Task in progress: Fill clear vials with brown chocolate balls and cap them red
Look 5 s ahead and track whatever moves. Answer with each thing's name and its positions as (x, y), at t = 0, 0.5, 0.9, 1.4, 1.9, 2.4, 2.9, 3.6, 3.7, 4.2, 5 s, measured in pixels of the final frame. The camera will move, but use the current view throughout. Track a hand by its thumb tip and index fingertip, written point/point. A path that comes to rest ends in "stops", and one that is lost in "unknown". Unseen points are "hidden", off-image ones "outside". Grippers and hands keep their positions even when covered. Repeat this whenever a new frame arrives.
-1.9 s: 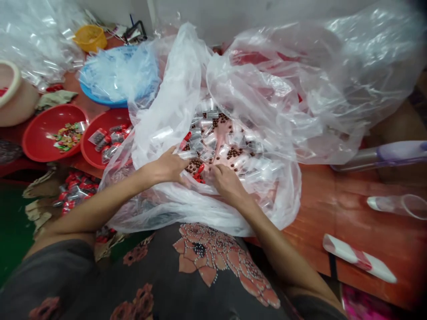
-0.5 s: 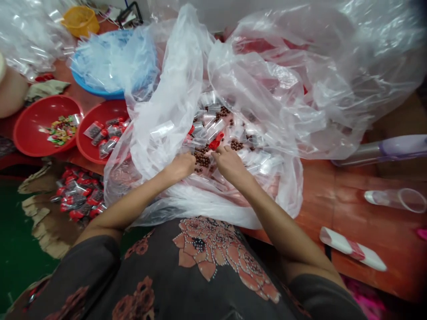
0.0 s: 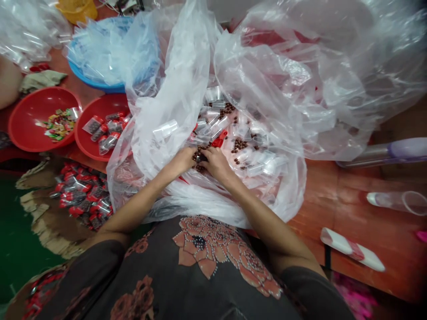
clear plastic vial: (204, 160) (218, 153) (227, 158) (232, 168) (251, 180) (351, 240) (268, 193) (210, 147) (205, 147) (205, 151) (220, 166)
red vial cap: (220, 140) (220, 140) (220, 140) (220, 140) (220, 140) (220, 140) (220, 140) (220, 140) (220, 140) (218, 141) (228, 158)
left hand: (195, 161)/(201, 158) (211, 166)/(218, 148) (222, 168)/(225, 153) (230, 162)/(222, 162) (248, 170)/(236, 170) (285, 245)/(293, 226) (267, 203)/(268, 182) (215, 159)/(215, 142) (211, 156)/(210, 142) (211, 160)/(209, 149) (229, 175)/(231, 165)
right hand: (202, 162)/(200, 154) (209, 158)/(216, 147) (220, 162)/(226, 146) (222, 173)/(227, 155) (241, 185)/(252, 168) (323, 229)/(344, 219) (285, 196)/(276, 181) (246, 159)/(239, 152) (242, 152)/(234, 148) (224, 138)/(219, 135) (234, 167)/(231, 159)

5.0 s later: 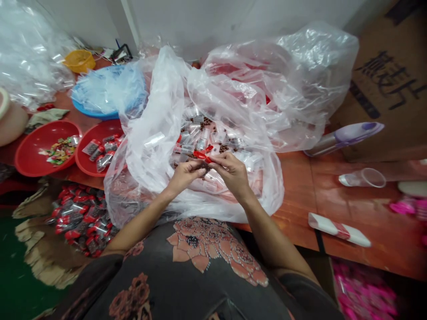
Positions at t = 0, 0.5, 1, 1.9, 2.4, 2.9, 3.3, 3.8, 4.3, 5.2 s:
clear plastic vial: (201, 165) (207, 166) (203, 178) (167, 159) hidden hidden hidden hidden hidden hidden
red vial cap: (203, 156) (208, 159) (204, 168) (168, 151) hidden hidden hidden hidden hidden hidden
clear plastic vial: hidden hidden hidden hidden (219, 159) (206, 161) (195, 163) (185, 173) (201, 170) (196, 160)
left hand: (208, 171)/(210, 164) (212, 171)/(213, 163) (202, 155)/(218, 159) (164, 142)/(168, 137) (143, 126)/(143, 122) (201, 183)/(201, 173) (193, 186)/(185, 180) (189, 185)/(185, 185) (179, 178)/(182, 181) (187, 165)/(186, 154)
right hand: (210, 164)/(207, 158) (206, 174)/(209, 155) (204, 183)/(218, 159) (207, 177)/(205, 159) (222, 155)/(220, 151) unknown

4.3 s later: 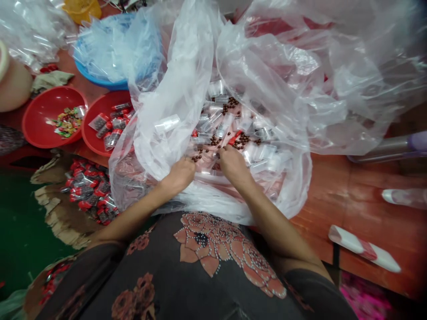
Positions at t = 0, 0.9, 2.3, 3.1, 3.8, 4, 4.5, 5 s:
clear plastic vial: (216, 161) (214, 151) (208, 152) (223, 169) (229, 175) (227, 180) (219, 185) (215, 186)
red vial cap: (234, 139) (234, 139) (232, 135) (231, 162) (229, 162) (231, 167) (222, 174) (219, 176)
left hand: (191, 168)/(193, 170) (202, 156)/(203, 142) (213, 158)/(214, 148) (229, 176)/(234, 167) (233, 178)/(238, 169) (223, 157)/(241, 168) (225, 157)/(240, 156) (226, 169)/(232, 158)
right hand: (221, 159)/(217, 156) (207, 157)/(213, 148) (228, 141)/(228, 128) (236, 170)/(237, 158) (219, 185)/(236, 159) (218, 184)/(244, 159) (215, 190)/(238, 171) (213, 190)/(220, 169)

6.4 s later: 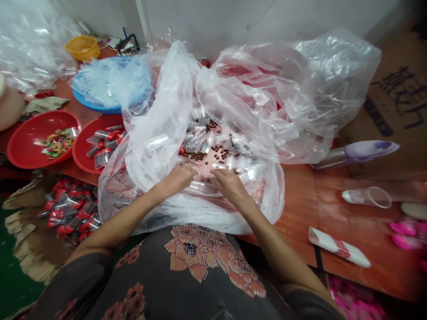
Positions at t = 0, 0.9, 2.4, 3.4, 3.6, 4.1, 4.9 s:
clear plastic vial: (210, 175) (209, 160) (205, 150) (203, 156) (202, 159) (186, 152) (176, 147)
right hand: (213, 177)/(207, 173) (212, 157)/(211, 157) (199, 155)/(200, 147) (204, 166)/(204, 148) (205, 165)/(209, 156) (206, 151)/(203, 148) (179, 143)/(177, 140)

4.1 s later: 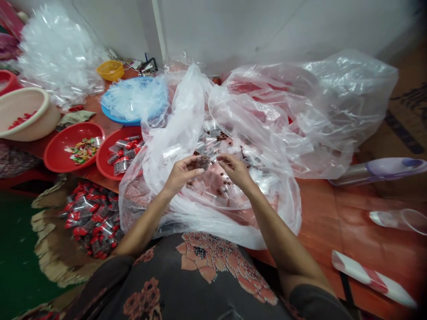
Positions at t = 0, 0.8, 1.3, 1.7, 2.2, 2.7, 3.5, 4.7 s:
clear plastic vial: (199, 163) (191, 157) (206, 172) (225, 192) (230, 200) (232, 200) (236, 206) (221, 208)
red vial cap: hidden hidden (228, 161) (240, 178) (255, 190) (257, 192) (243, 201) (225, 196)
left hand: (205, 169)/(204, 157) (196, 166)/(195, 154) (210, 179)/(213, 168) (228, 201)/(233, 191) (229, 208)/(235, 196) (232, 206)/(237, 196) (237, 207)/(241, 185) (224, 185)/(233, 185)
right hand: (218, 161)/(215, 158) (192, 152)/(189, 150) (232, 162)/(228, 162) (244, 185)/(238, 178) (252, 196)/(252, 187) (250, 193)/(256, 189) (225, 216)/(244, 196) (216, 214)/(224, 190)

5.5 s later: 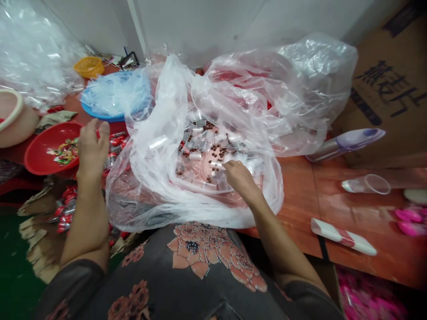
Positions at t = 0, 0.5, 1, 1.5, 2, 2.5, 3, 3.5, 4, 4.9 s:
clear plastic vial: (222, 170) (220, 166) (223, 162) (217, 153) (225, 155) (220, 149) (223, 147) (223, 141) (217, 153) (173, 142)
left hand: (107, 128)/(107, 119) (213, 163)/(221, 165) (208, 153)/(217, 146) (211, 154)/(221, 149) (210, 148)/(218, 148) (214, 146)/(220, 144) (210, 148)/(216, 139) (220, 150)/(219, 141) (218, 156)/(219, 150) (178, 144)/(174, 140)
right hand: (226, 170)/(222, 169) (218, 170)/(219, 169) (225, 165)/(226, 164) (216, 156)/(216, 151) (229, 157)/(228, 157) (218, 153)/(218, 145) (218, 151)/(222, 147) (220, 150)/(227, 133) (217, 157)/(217, 151) (186, 144)/(180, 140)

